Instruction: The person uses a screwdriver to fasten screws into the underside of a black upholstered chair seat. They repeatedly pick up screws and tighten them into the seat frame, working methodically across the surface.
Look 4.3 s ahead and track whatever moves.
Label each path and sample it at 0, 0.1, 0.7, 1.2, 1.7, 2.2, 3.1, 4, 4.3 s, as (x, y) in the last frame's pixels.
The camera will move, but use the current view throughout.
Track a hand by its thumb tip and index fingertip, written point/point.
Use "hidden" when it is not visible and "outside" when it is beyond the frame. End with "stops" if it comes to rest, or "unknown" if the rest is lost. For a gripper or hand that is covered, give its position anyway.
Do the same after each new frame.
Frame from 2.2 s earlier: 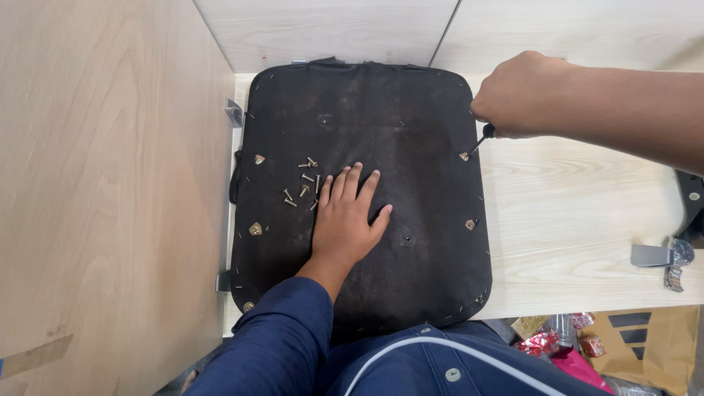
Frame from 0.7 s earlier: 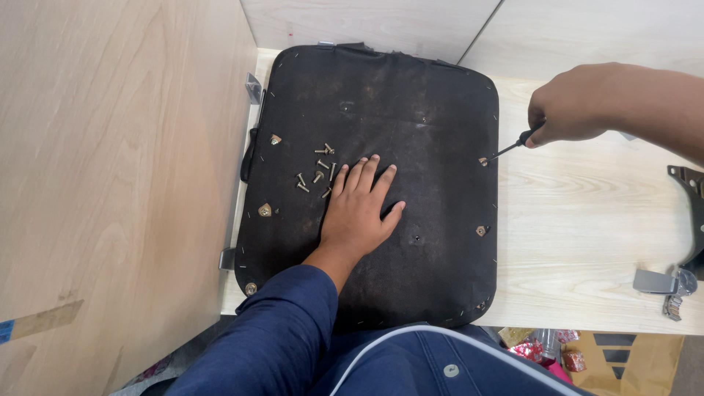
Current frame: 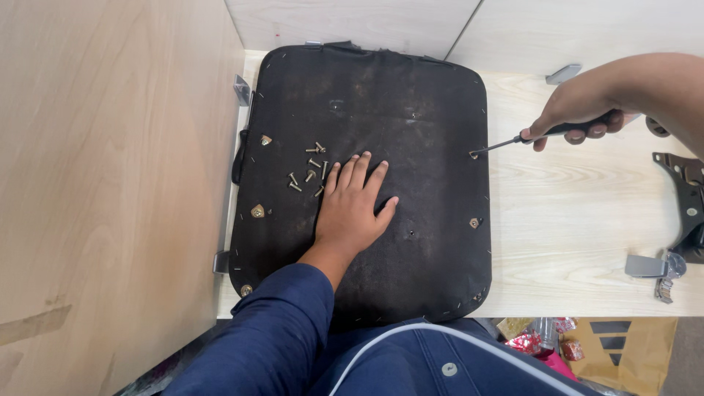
black-handled screwdriver: (539, 134) (539, 134) (519, 136) (512, 132) (520, 129) (518, 133) (511, 132) (532, 137) (516, 148)
right hand: (531, 138)/(548, 145) (529, 141)/(546, 146) (529, 147)/(547, 136) (519, 141)/(536, 127) (526, 135)/(545, 130) (523, 140)/(543, 125) (517, 141)/(536, 131) (531, 145)/(551, 147) (523, 158)/(544, 152)

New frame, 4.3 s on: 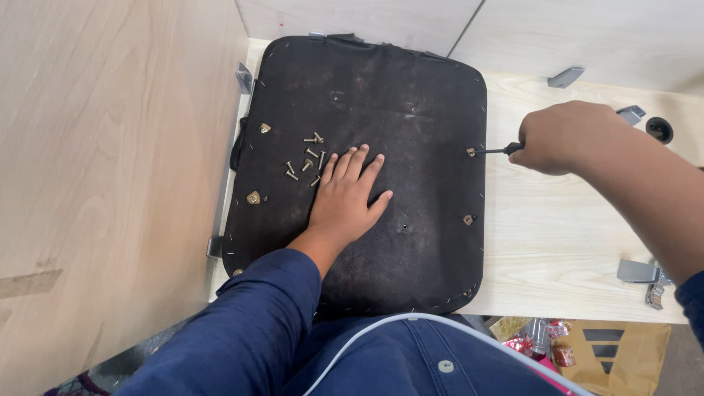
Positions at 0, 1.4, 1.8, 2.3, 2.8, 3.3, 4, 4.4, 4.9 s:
black-handled screwdriver: (514, 148) (522, 186) (550, 218) (565, 231) (567, 236) (586, 243) (580, 249) (559, 260) (559, 244)
long metal screw: (321, 161) (332, 166) (408, 185) (452, 201) (480, 220) (473, 233) (467, 229) (474, 229) (474, 236)
left hand: (388, 193)/(378, 156) (325, 171)/(323, 168) (404, 184)/(396, 190) (448, 201)/(463, 195) (477, 230)/(484, 203) (476, 236)/(476, 229) (473, 234)/(469, 226) (476, 231)/(473, 227) (476, 236)/(479, 231)
right hand: (520, 159)/(541, 155) (537, 195)/(545, 189) (565, 229)/(572, 221) (578, 240)/(580, 230) (581, 246)/(588, 237) (597, 254)/(605, 244) (600, 263)/(602, 254) (578, 270)/(580, 263) (577, 254)/(581, 248)

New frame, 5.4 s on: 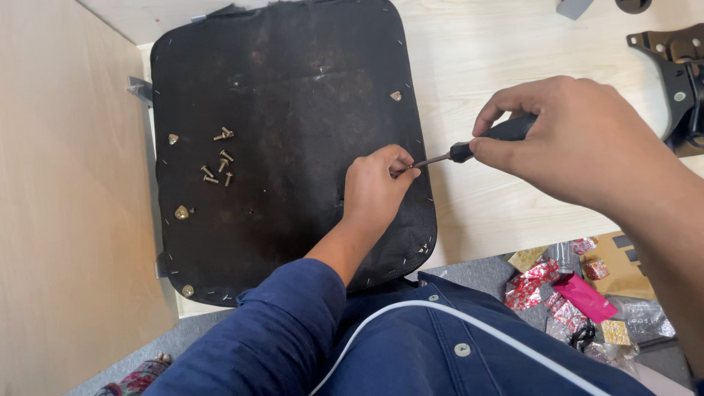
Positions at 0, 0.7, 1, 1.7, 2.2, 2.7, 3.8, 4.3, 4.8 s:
black-handled screwdriver: (468, 150) (465, 148) (457, 147) (447, 146) (434, 145) (440, 147) (441, 153) (435, 157) (429, 157)
right hand: (481, 150)/(491, 143) (480, 152)/(490, 140) (468, 151)/(478, 139) (458, 157)/(461, 136) (437, 128)/(451, 116) (447, 165)/(434, 125) (441, 167)/(430, 132) (445, 143)/(464, 141) (437, 167)/(439, 146)

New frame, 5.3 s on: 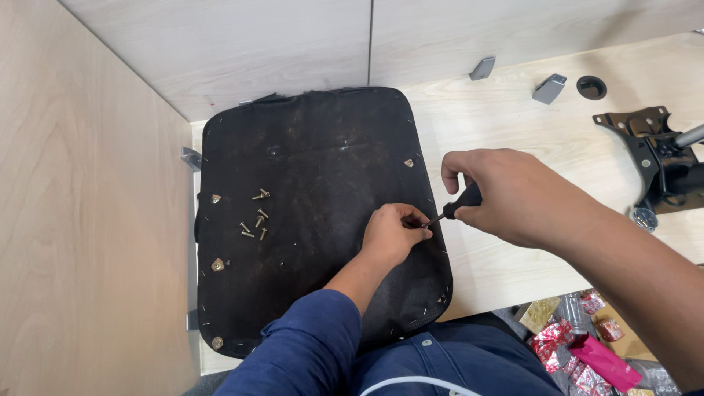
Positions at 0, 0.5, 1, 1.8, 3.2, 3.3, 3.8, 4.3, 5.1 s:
black-handled screwdriver: (453, 208) (450, 212) (453, 213) (448, 214) (454, 208) (453, 209) (457, 208) (445, 211) (470, 192)
right hand: (453, 218)/(458, 188) (452, 222)/(455, 199) (456, 202)/(475, 198) (451, 202)/(474, 205) (484, 206)/(459, 203) (486, 206)/(461, 203) (491, 206)/(465, 197) (476, 202)/(446, 205) (502, 189)/(488, 181)

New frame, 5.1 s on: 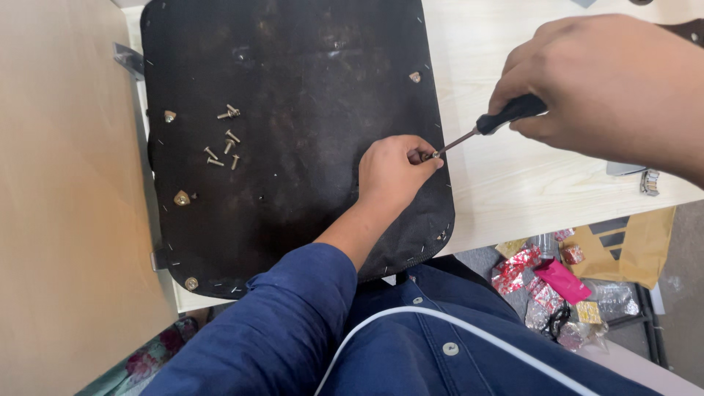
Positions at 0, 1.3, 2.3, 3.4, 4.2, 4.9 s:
black-handled screwdriver: (492, 121) (492, 127) (478, 138) (469, 135) stops
right hand: (534, 119)/(517, 107) (528, 133)/(517, 115) (507, 147)/(498, 135) (501, 135)/(479, 117) (488, 142)/(500, 128) (485, 134)/(480, 129)

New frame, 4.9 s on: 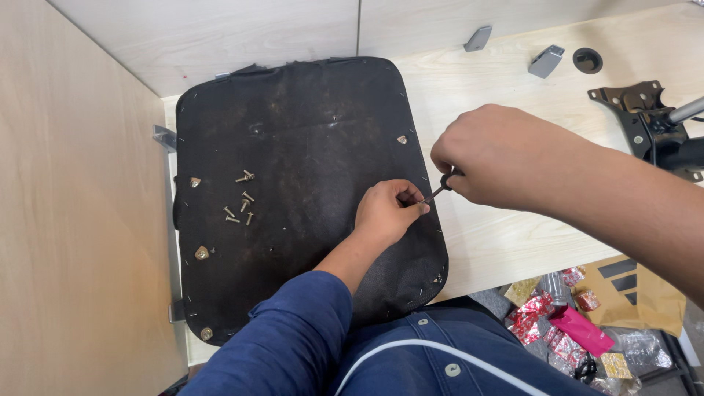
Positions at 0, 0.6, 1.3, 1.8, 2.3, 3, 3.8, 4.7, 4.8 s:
black-handled screwdriver: (448, 181) (448, 187) (446, 184) (441, 177) (445, 174) (450, 182) (456, 190) (460, 173) (462, 172)
left hand: (428, 208)/(421, 207) (428, 205)/(418, 207) (427, 205)/(414, 207) (426, 206)/(421, 204) (425, 208)/(423, 204) (320, 192)/(298, 167) (286, 200)/(246, 173) stops
right hand: (460, 179)/(456, 175) (463, 188)/(452, 182) (467, 182)/(451, 178) (439, 169)/(447, 165) (442, 173)/(446, 149) (453, 175)/(470, 164) (463, 192)/(476, 171) (464, 139)/(442, 147) (465, 136)/(441, 144)

